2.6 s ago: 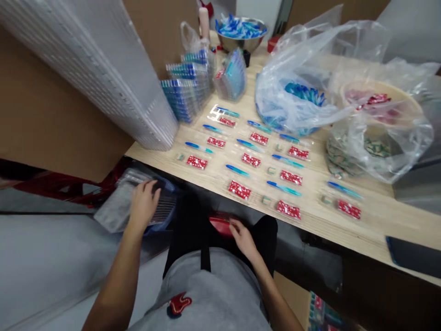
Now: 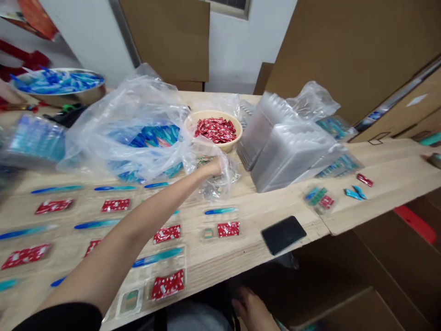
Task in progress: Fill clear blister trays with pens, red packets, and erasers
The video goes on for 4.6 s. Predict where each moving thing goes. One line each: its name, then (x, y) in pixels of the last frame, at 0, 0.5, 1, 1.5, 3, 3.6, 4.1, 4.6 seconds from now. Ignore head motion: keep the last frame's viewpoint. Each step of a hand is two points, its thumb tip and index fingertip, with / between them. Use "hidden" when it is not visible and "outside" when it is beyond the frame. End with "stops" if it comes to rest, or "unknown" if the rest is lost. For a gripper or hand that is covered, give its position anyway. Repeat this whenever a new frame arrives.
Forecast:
stack of small green and beige erasers: hidden hidden (206, 166) (208, 166) (217, 157) (210, 165) (218, 166) (223, 168)
left hand: (230, 171)/(225, 172) (223, 170)/(221, 170) (205, 170)/(203, 169) (206, 167)/(204, 162) (220, 186)/(218, 189) (206, 162)/(208, 160) unknown
right hand: (236, 302)/(232, 294) (236, 296)/(231, 285) (207, 168)/(209, 164) (211, 167)/(212, 167) (219, 158)/(222, 156) (213, 166)/(215, 163) (219, 168)/(215, 165) (223, 170)/(222, 168)

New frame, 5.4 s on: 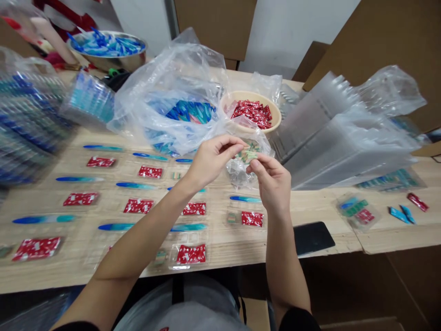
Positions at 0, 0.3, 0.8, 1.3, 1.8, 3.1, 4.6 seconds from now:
stack of small green and beige erasers: (248, 154) (251, 153) (251, 142) (215, 151) (163, 205) (106, 203) (115, 203)
left hand: (244, 147)/(248, 150) (248, 146)/(251, 150) (237, 138)/(247, 140) (213, 156)/(217, 149) (159, 205)/(161, 202) (104, 201)/(107, 203) (243, 149)/(244, 153)
right hand: (250, 160)/(251, 155) (250, 155)/(249, 146) (249, 141)/(260, 141) (208, 159)/(222, 153) (188, 212)/(193, 201) (224, 237)/(223, 227) (229, 243)/(223, 234)

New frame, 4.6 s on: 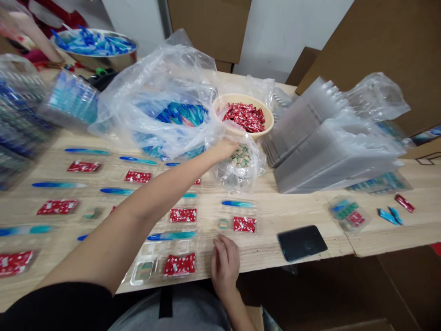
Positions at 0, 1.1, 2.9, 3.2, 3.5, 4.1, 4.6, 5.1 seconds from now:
stack of small green and beige erasers: hidden (240, 151) (261, 147) (259, 146) (244, 149) (246, 150) (246, 148) (223, 150)
right hand: (219, 250)/(213, 241) (241, 156)/(240, 146) (264, 147)/(263, 144) (261, 148)/(261, 144) (247, 154)/(246, 149) (249, 151)/(248, 144) (247, 152)/(249, 146) (231, 151)/(237, 140)

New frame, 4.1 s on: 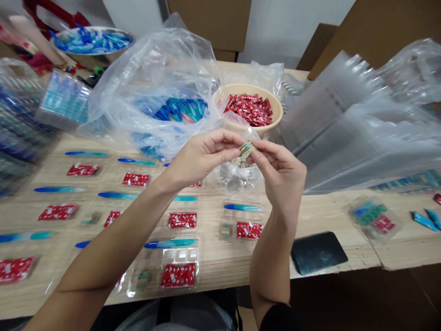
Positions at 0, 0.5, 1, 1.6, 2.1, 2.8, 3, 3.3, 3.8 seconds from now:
stack of small green and beige erasers: (247, 150) (247, 147) (210, 151) (111, 172) (117, 168) (118, 165) (119, 164) (116, 164) hidden
left hand: (249, 153)/(247, 148) (244, 155)/(245, 147) (212, 152)/(214, 148) (108, 175)/(110, 174) (108, 167)/(113, 167) (109, 161)/(113, 160) (108, 160)/(108, 154) (109, 162)/(110, 158) unknown
right hand: (250, 151)/(249, 142) (248, 152)/(250, 144) (229, 151)/(237, 137) (231, 151)/(236, 140) stops

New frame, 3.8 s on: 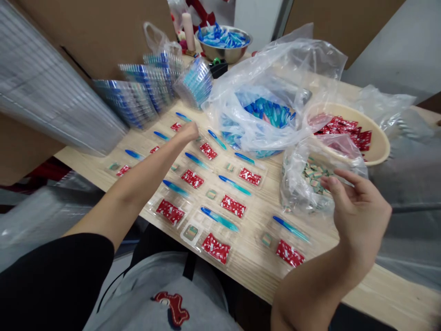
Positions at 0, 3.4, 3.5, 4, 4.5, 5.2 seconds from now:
stack of small green and beige erasers: hidden hidden hidden (342, 180) (342, 178) (354, 179)
right hand: (327, 178)/(331, 169) (369, 186)/(365, 181) (366, 188)/(363, 182) (351, 183)/(351, 181) (346, 184)/(349, 177) (351, 180)/(353, 173)

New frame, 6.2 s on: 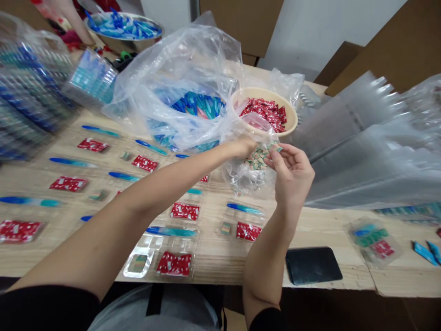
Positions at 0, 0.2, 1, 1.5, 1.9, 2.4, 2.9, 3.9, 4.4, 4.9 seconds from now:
stack of small green and beige erasers: (276, 148) (274, 149) (269, 147) (269, 147) (270, 149) (274, 144) (263, 137) outside (15, 166) (31, 173)
left hand: (259, 153)/(259, 158) (254, 156)/(254, 160) (265, 143)/(268, 145) (266, 140)/(261, 144) (269, 149)/(267, 145) (272, 146)/(266, 141) (264, 143)/(264, 135) outside (29, 170)/(22, 172) (39, 171)/(27, 173)
right hand: (272, 149)/(278, 146) (273, 151)/(277, 147) (271, 150)/(276, 147) (268, 152)/(274, 145) (269, 152)/(273, 143) (270, 150)/(277, 139) (263, 143)/(270, 136) unknown

